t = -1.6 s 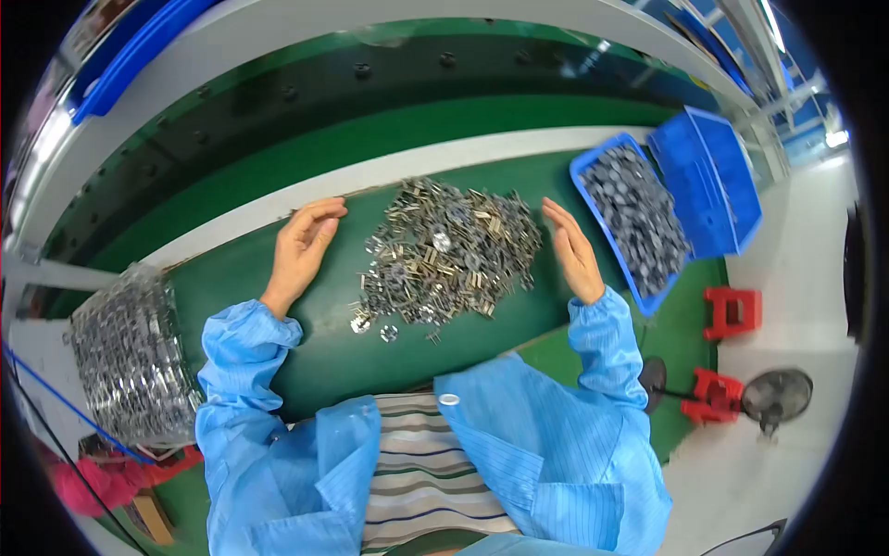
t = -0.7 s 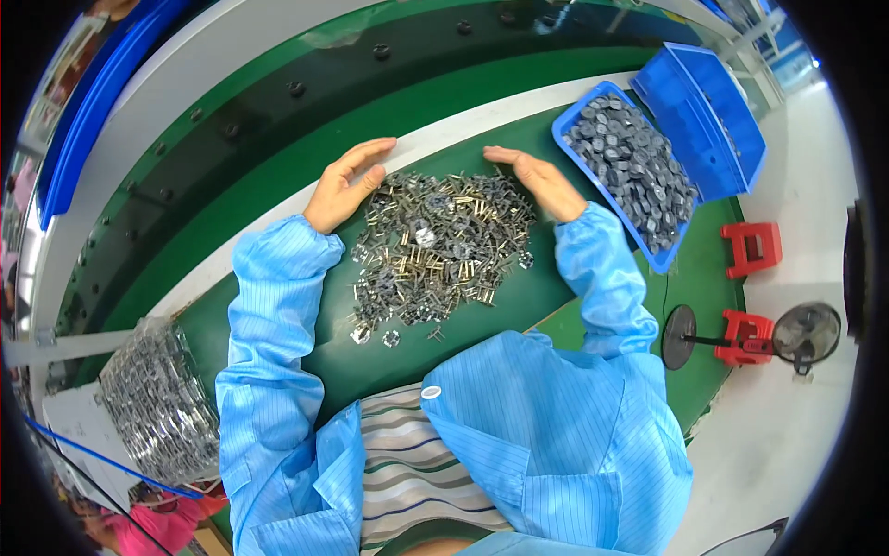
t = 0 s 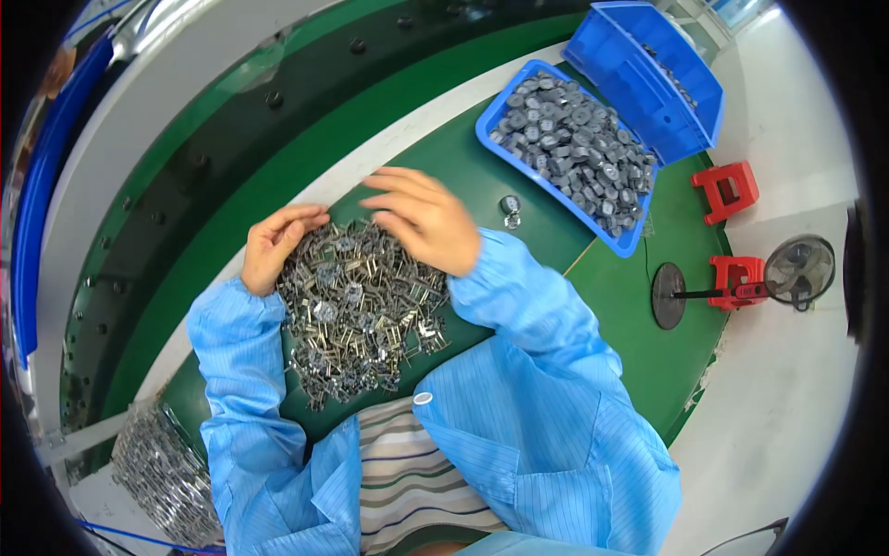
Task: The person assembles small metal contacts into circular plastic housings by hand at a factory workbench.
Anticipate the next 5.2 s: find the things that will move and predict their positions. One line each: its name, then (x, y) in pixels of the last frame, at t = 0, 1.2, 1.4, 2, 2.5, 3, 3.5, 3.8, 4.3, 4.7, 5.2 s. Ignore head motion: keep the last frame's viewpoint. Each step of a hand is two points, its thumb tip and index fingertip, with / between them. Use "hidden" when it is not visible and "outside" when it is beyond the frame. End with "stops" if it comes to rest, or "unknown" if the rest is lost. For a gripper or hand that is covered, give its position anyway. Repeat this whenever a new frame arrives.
shallow blue tray of housings: (569, 150) (569, 150) (569, 150) (569, 150) (569, 150) (569, 150) (569, 150) (569, 150) (571, 153) (550, 139) (546, 117)
round gray plastic housing: (510, 204) hidden hidden (347, 190) (353, 185) (344, 191) (342, 188) (351, 177) (306, 145) (299, 149) (286, 157)
pronged metal contact: hidden (387, 224) (400, 217) (378, 186) (406, 185) (397, 179) (374, 188) (360, 184) (302, 152) hidden hidden
left hand: (300, 224)/(316, 210) (376, 224)/(379, 203) (386, 218)/(388, 202) (371, 206)/(373, 183) (373, 212)/(384, 174) (377, 206)/(372, 184) (381, 203)/(372, 184) (361, 199)/(359, 179) (302, 156)/(296, 131) (375, 120)/(381, 108) (405, 174)/(423, 142)
right hand: (381, 220)/(370, 203) (391, 232)/(384, 203) (398, 230)/(398, 201) (387, 187)/(390, 180) (393, 196)/(406, 180) (393, 177)/(396, 174) (379, 183)/(380, 176) (392, 174)/(392, 151) (643, 204)/(640, 211) (630, 179)/(629, 187) (622, 155)/(621, 166)

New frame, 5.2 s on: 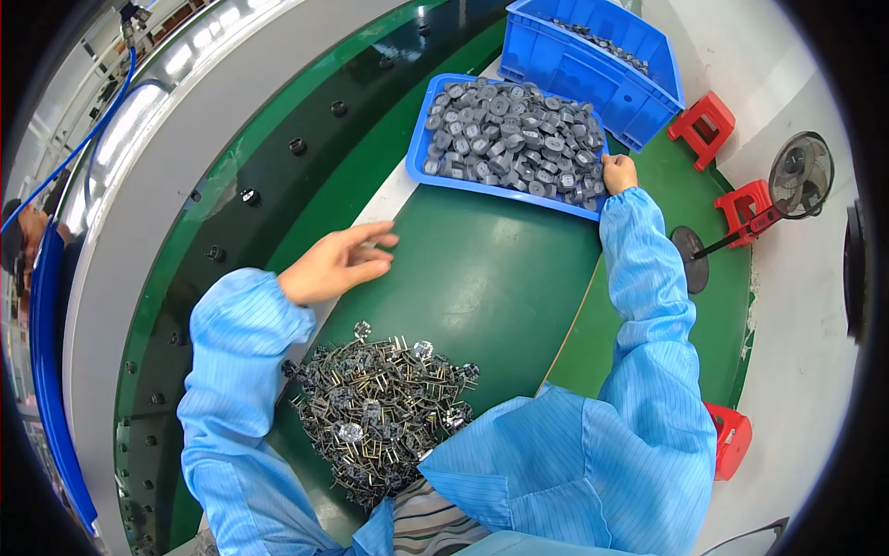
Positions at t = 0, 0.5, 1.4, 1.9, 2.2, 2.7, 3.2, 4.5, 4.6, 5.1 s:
shallow blue tray of housings: (511, 142) (525, 138) (531, 143) stops
round gray plastic housing: (212, 379) (179, 458) stops
handful of gray plastic housings: hidden hidden (502, 144) (472, 196) (466, 222) stops
left hand: (383, 268)/(392, 225) (319, 319)/(335, 287) (332, 316)/(344, 288) stops
right hand: (599, 152)/(603, 162) (613, 160)/(625, 161) (491, 151)/(493, 135) (452, 189)/(457, 157) (450, 135)/(459, 111) (466, 155)/(474, 137) (454, 141)/(462, 121) (548, 555)/(551, 535) outside outside/(541, 550)

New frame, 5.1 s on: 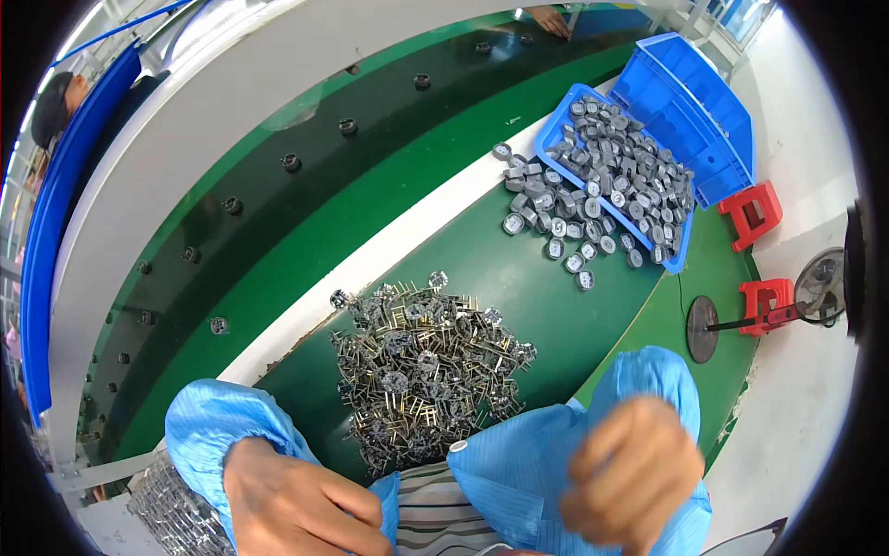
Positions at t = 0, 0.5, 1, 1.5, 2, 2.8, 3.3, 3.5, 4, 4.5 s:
pile of metal contacts: (421, 373) (421, 373) (421, 373) (421, 373) (421, 373) (421, 373) (421, 373) (421, 373) (433, 370) (444, 378)
handful of gray plastic housings: (556, 211) (525, 208) (540, 220) (536, 217) (546, 207) (567, 216) stops
pronged metal contact: hidden hidden hidden (443, 273) (434, 276) (424, 248) (427, 258) (442, 245) (486, 204) (484, 211)
left hand: outside (343, 231)/(366, 228) (398, 242)/(411, 234) (406, 252)/(425, 244) (421, 283)/(452, 277) (417, 244)/(413, 242) (416, 243)/(419, 233) (385, 244)/(400, 239) (408, 282)/(445, 283) (456, 244)/(452, 208)
right hand: (617, 541)/(607, 520) (486, 174)/(490, 153) (559, 160)/(568, 149) (544, 216)/(543, 189) (488, 239)/(485, 217) (446, 247)/(442, 227) (433, 257)/(442, 249) (452, 243)/(458, 237) (494, 194)/(502, 193) (487, 201)/(495, 200)

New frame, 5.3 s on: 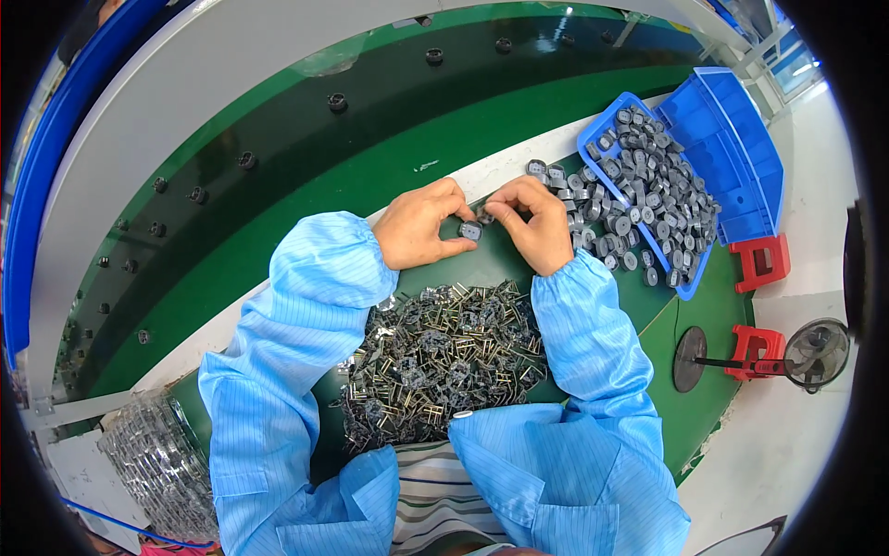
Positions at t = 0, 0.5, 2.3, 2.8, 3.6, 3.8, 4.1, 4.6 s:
round gray plastic housing: (469, 231) (469, 231) (310, 209) stops
pronged metal contact: (485, 215) (470, 229) hidden hidden hidden hidden hidden hidden
pronged metal contact: hidden hidden (476, 284) (505, 246) (478, 236) stops
right hand: (491, 209)/(497, 207) (476, 226)/(485, 220) (484, 292)/(488, 283) (511, 248)/(506, 235) (480, 232)/(486, 225) stops

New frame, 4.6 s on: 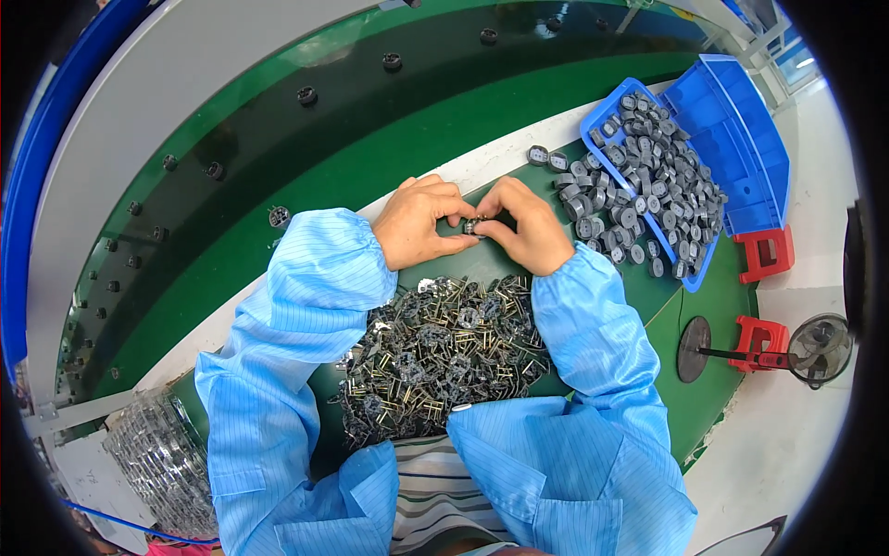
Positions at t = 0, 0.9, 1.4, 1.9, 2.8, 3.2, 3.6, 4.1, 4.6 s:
round gray plastic housing: (472, 227) (365, 163) stops
round gray plastic housing: hidden (433, 218) (460, 218) (446, 216) (459, 221) (450, 202) (411, 189) (360, 173) (360, 173)
pronged metal contact: hidden (488, 215) (492, 215) (487, 215) (462, 220) (453, 201) hidden hidden hidden
round gray plastic housing: hidden (539, 154) (539, 154) (539, 154) (539, 154) (507, 172) (476, 191) (449, 208) (448, 211)
pronged metal contact: hidden (466, 258) (466, 258) (466, 258) (466, 258) (466, 258) (466, 258) (471, 261) (492, 211)
left hand: (466, 241)/(472, 217) (428, 251)/(447, 224) (466, 239)/(466, 205) (460, 240)/(456, 205) (469, 243)/(456, 211) (456, 220)/(445, 195) (449, 202)/(441, 150) (464, 225)/(467, 192) (464, 230)/(468, 203)
right hand: (482, 222)/(493, 215) (491, 211)/(491, 207) (495, 211)/(505, 202) (495, 209)/(502, 205) (472, 217)/(481, 209) (509, 182)/(514, 161) (494, 205)/(488, 183) (484, 260)/(481, 243) (501, 218)/(511, 211)

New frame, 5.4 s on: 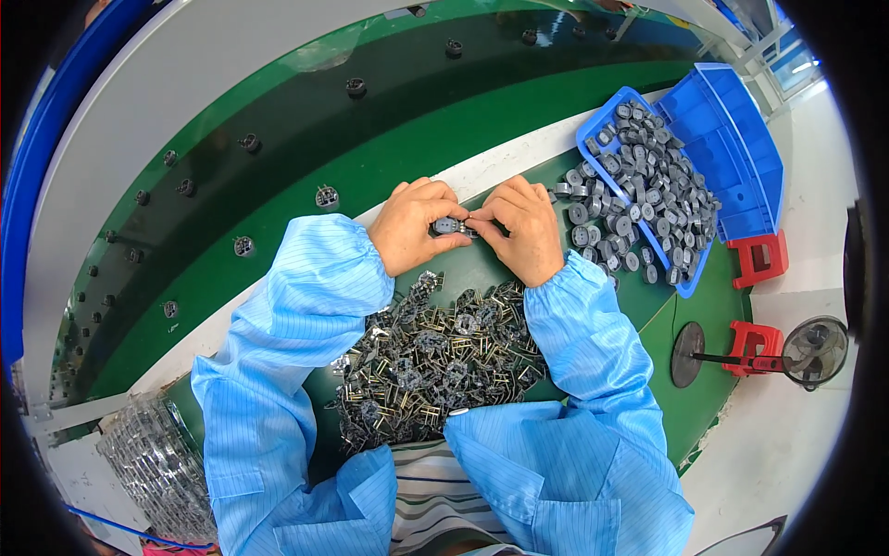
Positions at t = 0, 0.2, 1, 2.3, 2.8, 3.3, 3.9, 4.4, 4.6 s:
round gray plastic housing: (468, 228) (467, 229) hidden (333, 191) stops
round gray plastic housing: (446, 225) (440, 226) (411, 229) (462, 225) (463, 228) (443, 201) (369, 173) stops
pronged metal contact: hidden hidden hidden (465, 222) (465, 225) (449, 199) hidden hidden hidden
left hand: (462, 244)/(462, 219) (464, 245)/(464, 218) (413, 226)/(421, 185) (461, 240)/(459, 211) (462, 241)/(460, 214) (446, 213)/(440, 192) (456, 240)/(467, 206) stops
right hand: (475, 224)/(487, 222) (476, 225)/(486, 222) (514, 217)/(517, 208) (475, 220)/(478, 214) (477, 222)/(483, 219) (519, 208)/(533, 195) (478, 227)/(478, 205) (480, 240)/(479, 225) (456, 277)/(452, 257)

